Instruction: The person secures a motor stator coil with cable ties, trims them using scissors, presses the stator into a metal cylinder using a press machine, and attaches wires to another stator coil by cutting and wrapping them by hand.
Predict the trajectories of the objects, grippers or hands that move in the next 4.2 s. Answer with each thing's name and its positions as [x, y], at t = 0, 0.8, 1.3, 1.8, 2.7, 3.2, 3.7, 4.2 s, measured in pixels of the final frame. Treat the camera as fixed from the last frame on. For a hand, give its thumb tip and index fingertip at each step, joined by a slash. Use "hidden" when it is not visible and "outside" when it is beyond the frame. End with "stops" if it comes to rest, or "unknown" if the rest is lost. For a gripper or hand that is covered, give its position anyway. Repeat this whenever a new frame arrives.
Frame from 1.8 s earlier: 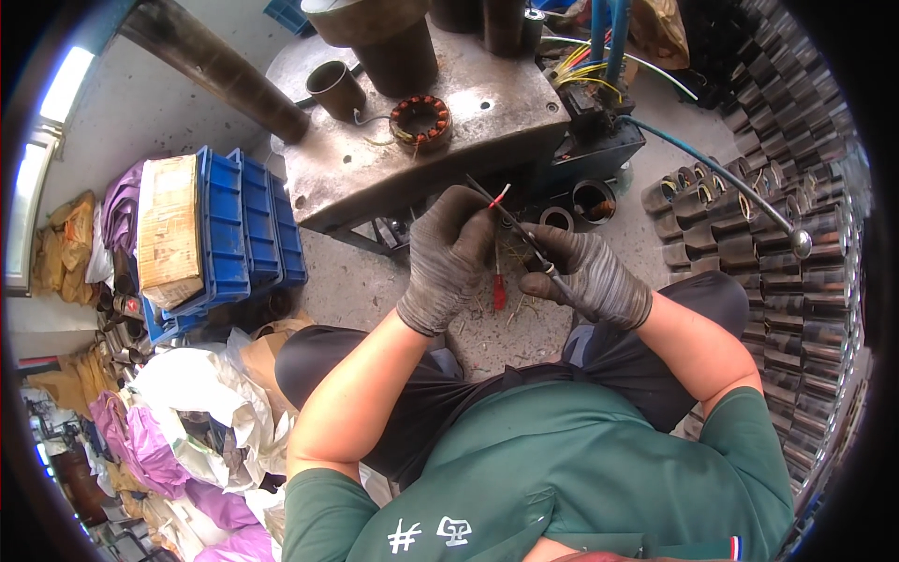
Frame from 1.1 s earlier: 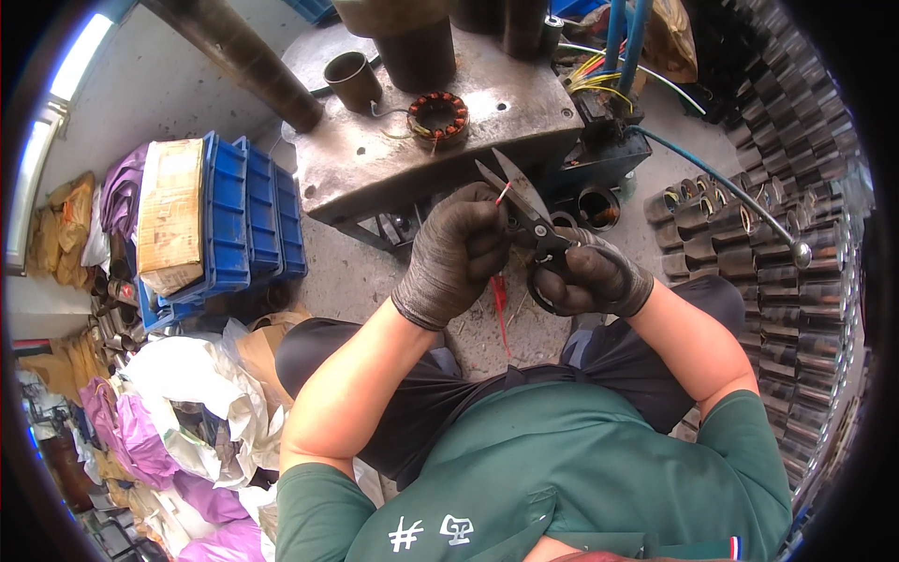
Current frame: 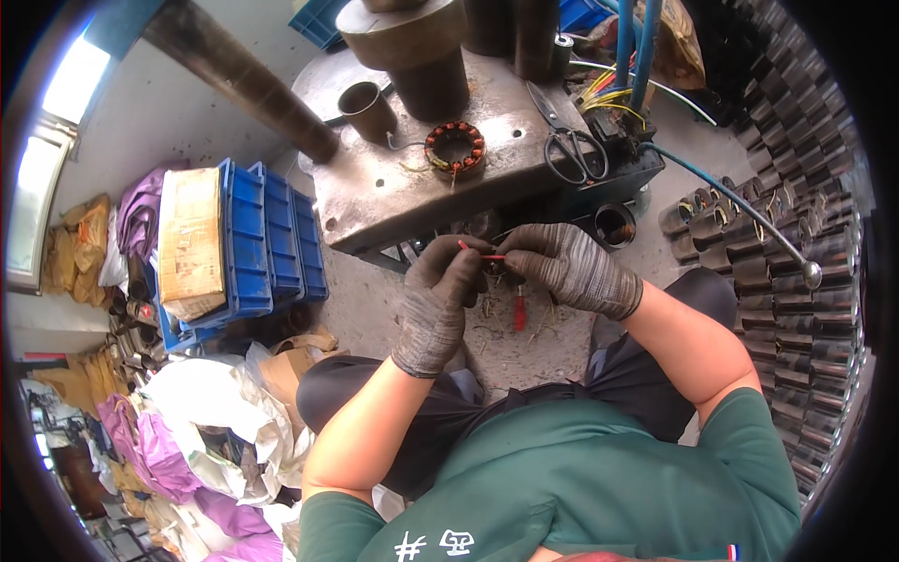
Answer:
red insulated wire: [503, 259] [529, 210] [504, 231] [517, 226] [524, 239] [518, 252] [515, 237] [528, 236]
left hand: [474, 252]/[482, 250] [432, 238]/[432, 220] [458, 179]/[460, 165] [474, 167]/[468, 159] [478, 162]/[485, 149] [476, 161]/[478, 153] [478, 159]/[477, 148] [480, 153]/[481, 143]
right hand: [508, 259]/[498, 256] [539, 214]/[519, 210] [509, 220]/[502, 208] [496, 183]/[486, 165] [506, 176]/[491, 168] [502, 169]/[486, 172] [487, 170]/[483, 181] [501, 156]/[494, 166]

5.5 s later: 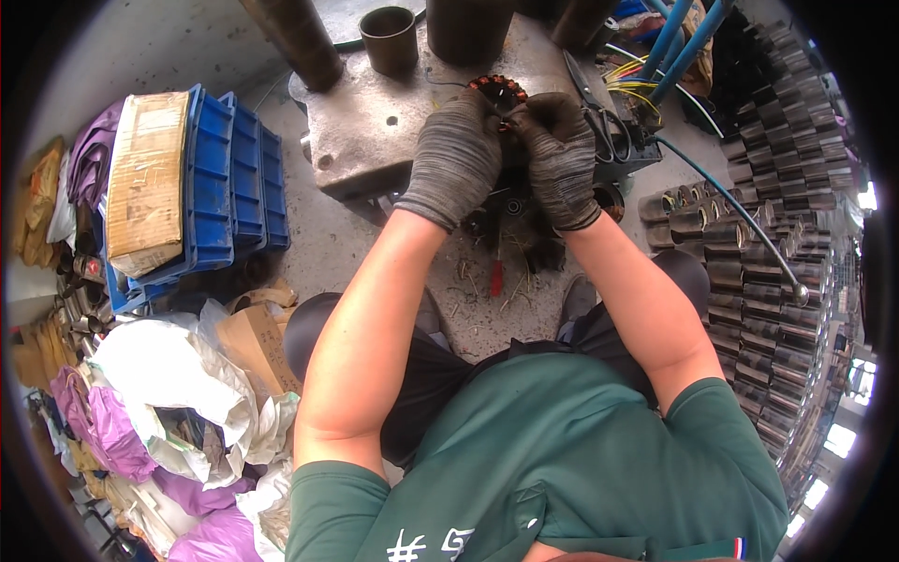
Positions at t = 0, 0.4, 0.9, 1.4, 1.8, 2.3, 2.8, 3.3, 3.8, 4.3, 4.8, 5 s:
copper-wound stator coil: [496, 97] [496, 97] [496, 98] [494, 98] [495, 102] [492, 103] [488, 105] [481, 106] [474, 104] stops
left hand: [490, 117]/[484, 114] [491, 123]/[485, 117] [493, 119]/[485, 112] [508, 136]/[509, 123] [465, 139]/[468, 129] [460, 149]/[464, 138] [453, 157]/[458, 133] [452, 151]/[458, 132] [453, 152]/[453, 135] [453, 141]/[458, 144] [460, 147]/[460, 132] [458, 137]/[465, 139]
right hand: [516, 116]/[520, 106] [515, 116]/[522, 108] [529, 124]/[530, 72] [520, 138]/[521, 60] [494, 145]/[478, 95] [484, 146]/[469, 109] [481, 144]/[480, 129] [476, 142]/[470, 121] stops

